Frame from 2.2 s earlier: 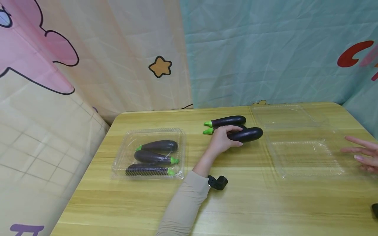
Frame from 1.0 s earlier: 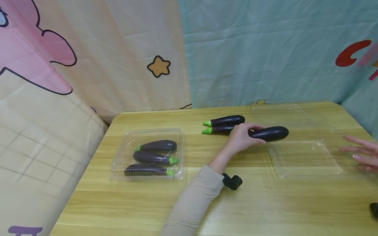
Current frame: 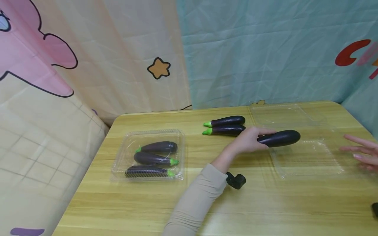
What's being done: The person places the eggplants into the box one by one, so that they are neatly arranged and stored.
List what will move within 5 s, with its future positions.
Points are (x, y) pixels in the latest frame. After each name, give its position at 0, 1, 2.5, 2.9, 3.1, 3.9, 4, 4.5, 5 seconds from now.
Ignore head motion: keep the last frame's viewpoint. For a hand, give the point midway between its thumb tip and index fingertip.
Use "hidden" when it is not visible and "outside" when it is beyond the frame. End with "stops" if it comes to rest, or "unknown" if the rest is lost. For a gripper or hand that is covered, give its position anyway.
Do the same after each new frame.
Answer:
purple eggplant with green stem: (279, 139) (284, 140) (299, 141) (301, 142) (304, 144) (298, 142) stops
left hand: (272, 139) (284, 140) (298, 142) (298, 143) (298, 144) (269, 126) (264, 124) (245, 125) (232, 125)

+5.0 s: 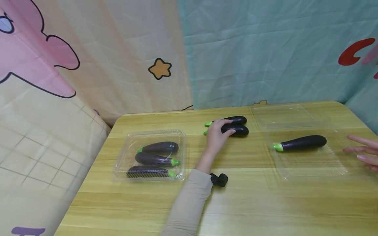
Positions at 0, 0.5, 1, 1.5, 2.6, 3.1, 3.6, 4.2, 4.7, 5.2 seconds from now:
purple eggplant with green stem: (230, 130) (229, 131) (229, 131) (229, 132) (231, 132) (233, 131) (236, 128) (240, 126) (245, 128) (254, 133)
left hand: (233, 126) (228, 128) (226, 128) (227, 130) (229, 132) (231, 132) (233, 130) (237, 128) (242, 129) (250, 134)

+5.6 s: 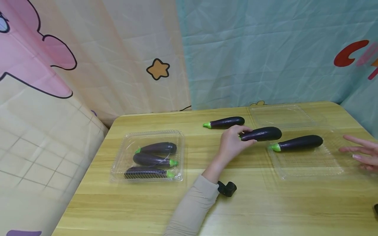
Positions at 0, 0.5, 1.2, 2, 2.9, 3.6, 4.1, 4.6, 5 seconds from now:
purple eggplant with green stem: (260, 135) (267, 138) (277, 142) (290, 147) (294, 150) (302, 153) (306, 153) stops
left hand: (255, 136) (260, 139) (271, 143) (285, 147) (292, 149) (299, 152) (302, 152) (302, 154) (301, 156)

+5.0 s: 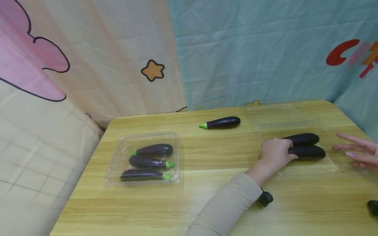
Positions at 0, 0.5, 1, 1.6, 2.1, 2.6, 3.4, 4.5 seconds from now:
left hand: (297, 154) (296, 153) (299, 150) (277, 137) (257, 131) (239, 123) (222, 120) (219, 121)

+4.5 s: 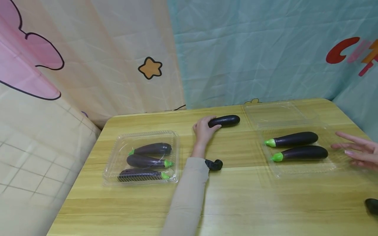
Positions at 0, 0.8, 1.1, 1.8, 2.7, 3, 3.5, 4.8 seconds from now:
purple eggplant with green stem: (223, 121) (223, 121) (224, 117) (229, 118) (246, 123) (253, 126) (265, 134) (285, 144)
left hand: (218, 120) (219, 121) (219, 118) (225, 118) (242, 123) (248, 127) (260, 133) (280, 143)

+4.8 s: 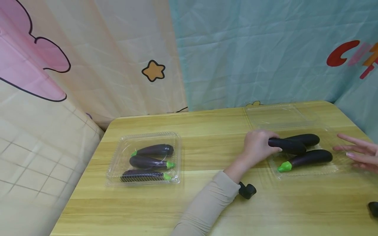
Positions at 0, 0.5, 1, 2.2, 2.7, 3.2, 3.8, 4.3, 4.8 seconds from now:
purple eggplant with green stem: (286, 145) (293, 151) (301, 153) stops
left hand: (282, 144) (288, 149) (296, 152) (298, 157) (294, 144) (272, 130) (262, 130) stops

